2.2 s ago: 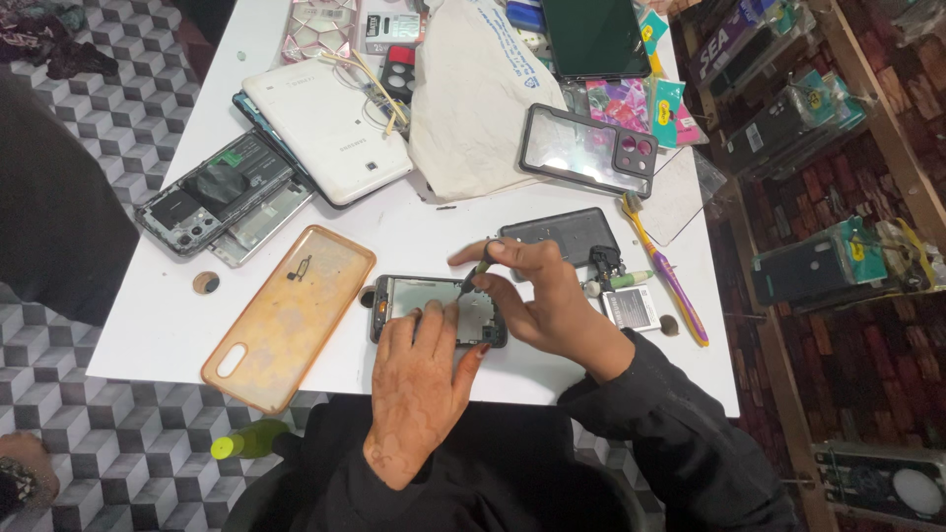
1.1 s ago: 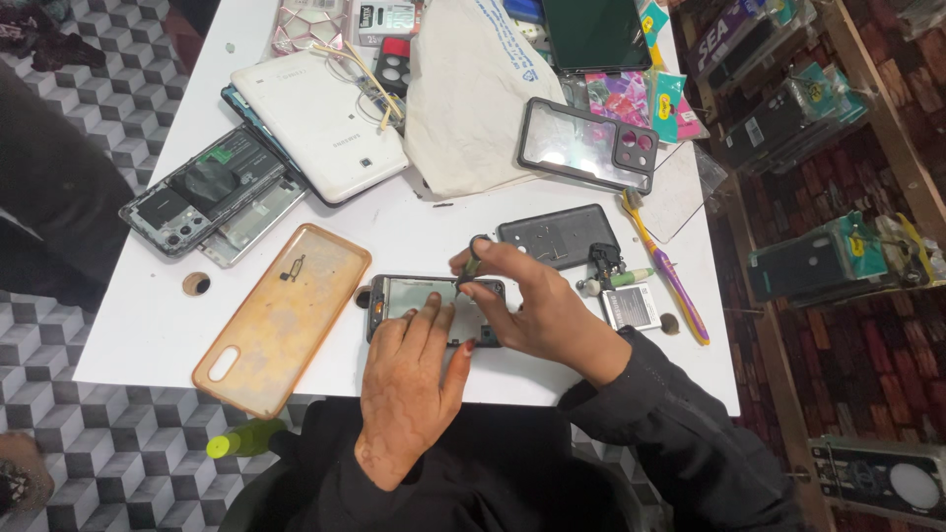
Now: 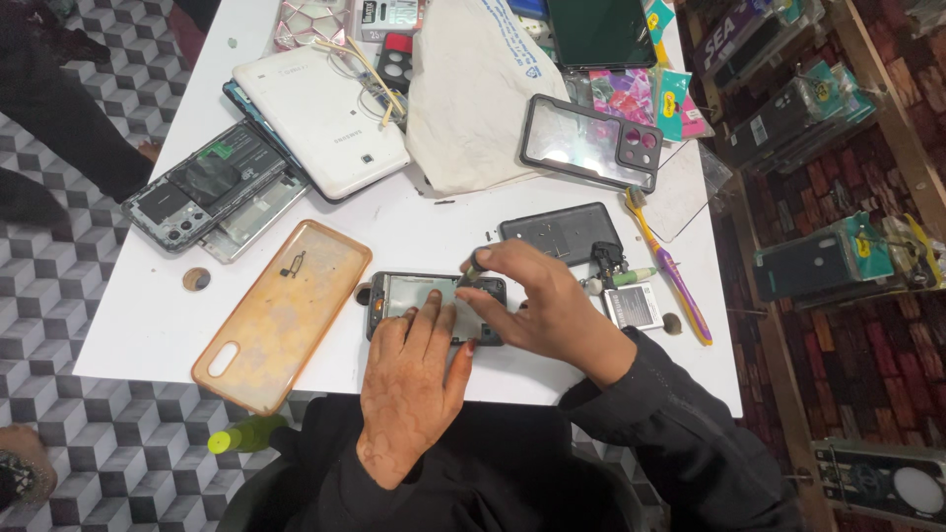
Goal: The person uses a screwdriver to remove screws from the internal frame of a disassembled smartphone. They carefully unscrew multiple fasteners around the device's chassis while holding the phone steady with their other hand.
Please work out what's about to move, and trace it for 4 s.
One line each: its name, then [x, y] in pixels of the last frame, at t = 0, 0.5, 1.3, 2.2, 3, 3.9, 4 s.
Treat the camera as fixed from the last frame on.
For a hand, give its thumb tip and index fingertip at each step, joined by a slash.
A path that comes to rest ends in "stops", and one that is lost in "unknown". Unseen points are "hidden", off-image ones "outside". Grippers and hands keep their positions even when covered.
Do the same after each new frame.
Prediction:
green and black precision screwdriver: [470, 273] [467, 273] [479, 272] [474, 260] [476, 266] [486, 258] [485, 259]
right hand: [458, 296]/[485, 248] [472, 294]/[483, 257] [474, 291]/[507, 267] [474, 282]/[504, 251] [479, 280]/[500, 252] [473, 273]/[504, 231] [476, 279]/[503, 235]

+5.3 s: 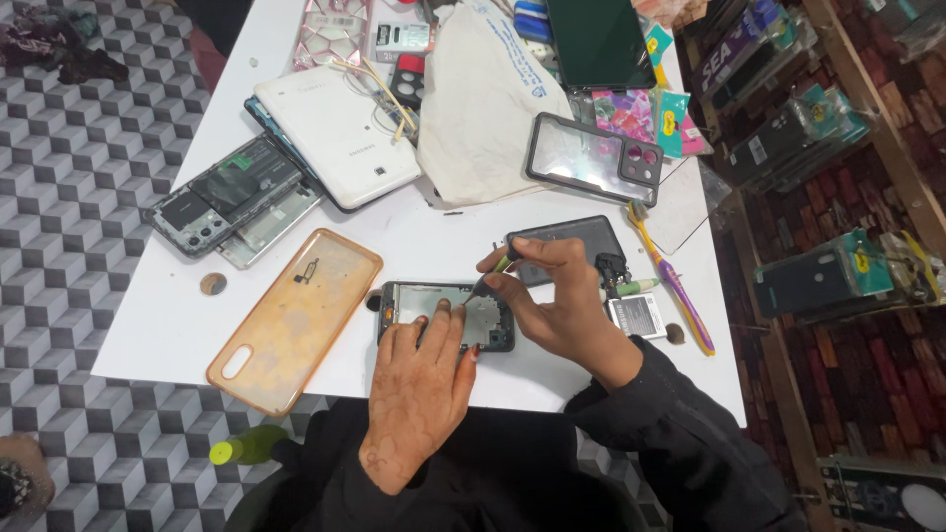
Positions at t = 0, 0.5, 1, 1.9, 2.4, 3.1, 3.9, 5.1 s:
green and black precision screwdriver: [498, 269] [526, 262] [524, 266] [522, 266] [507, 275] [502, 276] [508, 272] [508, 273]
right hand: [486, 280]/[519, 246] [489, 285]/[564, 245] [493, 277]/[566, 245] [492, 279]/[558, 245] [483, 290]/[541, 257] [480, 295]/[534, 258] [485, 286]/[543, 254] [483, 286]/[543, 258]

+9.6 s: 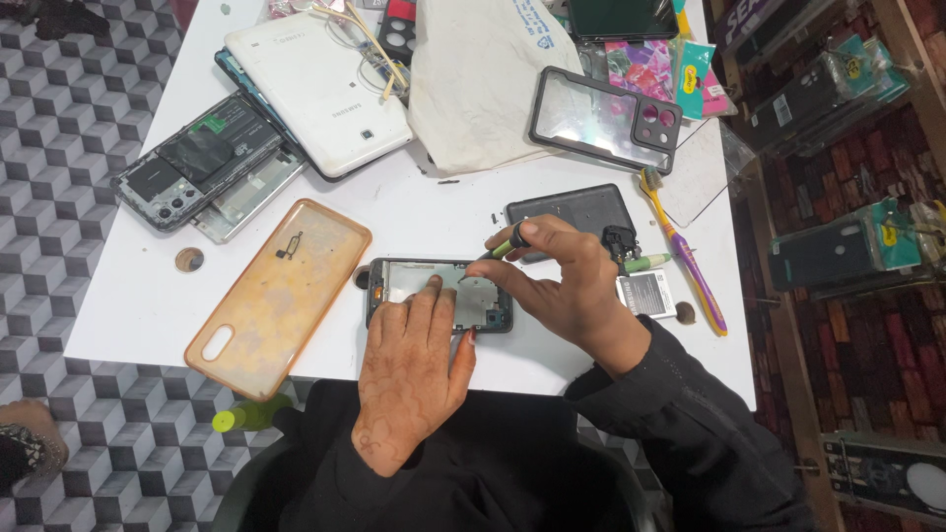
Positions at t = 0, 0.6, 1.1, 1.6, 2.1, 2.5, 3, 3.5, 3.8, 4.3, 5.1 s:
green and black precision screwdriver: [498, 251] [483, 255] [482, 259] [486, 262] [488, 255] [493, 254] [496, 244] [536, 213] [548, 207] [521, 213] [481, 223]
left hand: [469, 336]/[447, 287] [469, 334]/[448, 286] [470, 335]/[451, 283] [471, 335]/[453, 285] [473, 337]/[458, 284] [476, 336]/[459, 284] [476, 335]/[459, 284] [473, 338]/[452, 284] [466, 339]/[431, 284] [293, 316]/[286, 303] [308, 281]/[307, 282]
right hand: [475, 271]/[530, 230] [463, 275]/[495, 228] [462, 278]/[497, 227] [464, 291]/[504, 239] [474, 289]/[510, 236] [474, 285]/[519, 235] [491, 273]/[519, 226] [516, 222]/[572, 174] [539, 213]/[566, 166] [455, 327]/[450, 237] [456, 317]/[441, 239]

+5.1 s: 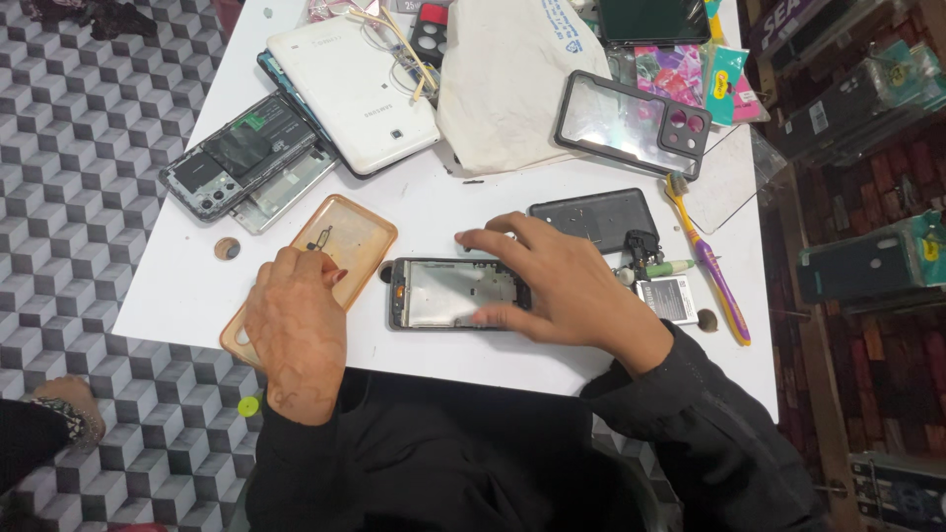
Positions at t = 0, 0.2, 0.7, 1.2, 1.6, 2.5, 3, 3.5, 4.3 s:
green and black precision screwdriver: [503, 224] [494, 226] [499, 222] [485, 230] [503, 211] [520, 304] [524, 309] [515, 291] [519, 321]
left hand: [334, 275]/[333, 275] [322, 281]/[320, 278] [404, 309]/[411, 300] [397, 277]/[373, 264] [410, 282]/[388, 266] [455, 303]/[406, 281] [482, 295]/[430, 284] [494, 351]/[477, 314] [501, 363]/[486, 322]
right hand: [475, 315]/[464, 238] [505, 253]/[484, 210] [507, 244]/[489, 202] [482, 295]/[476, 218] [511, 236]/[497, 193] [512, 293]/[489, 285] [525, 298]/[495, 293] [517, 307]/[509, 293] [526, 332]/[512, 319]

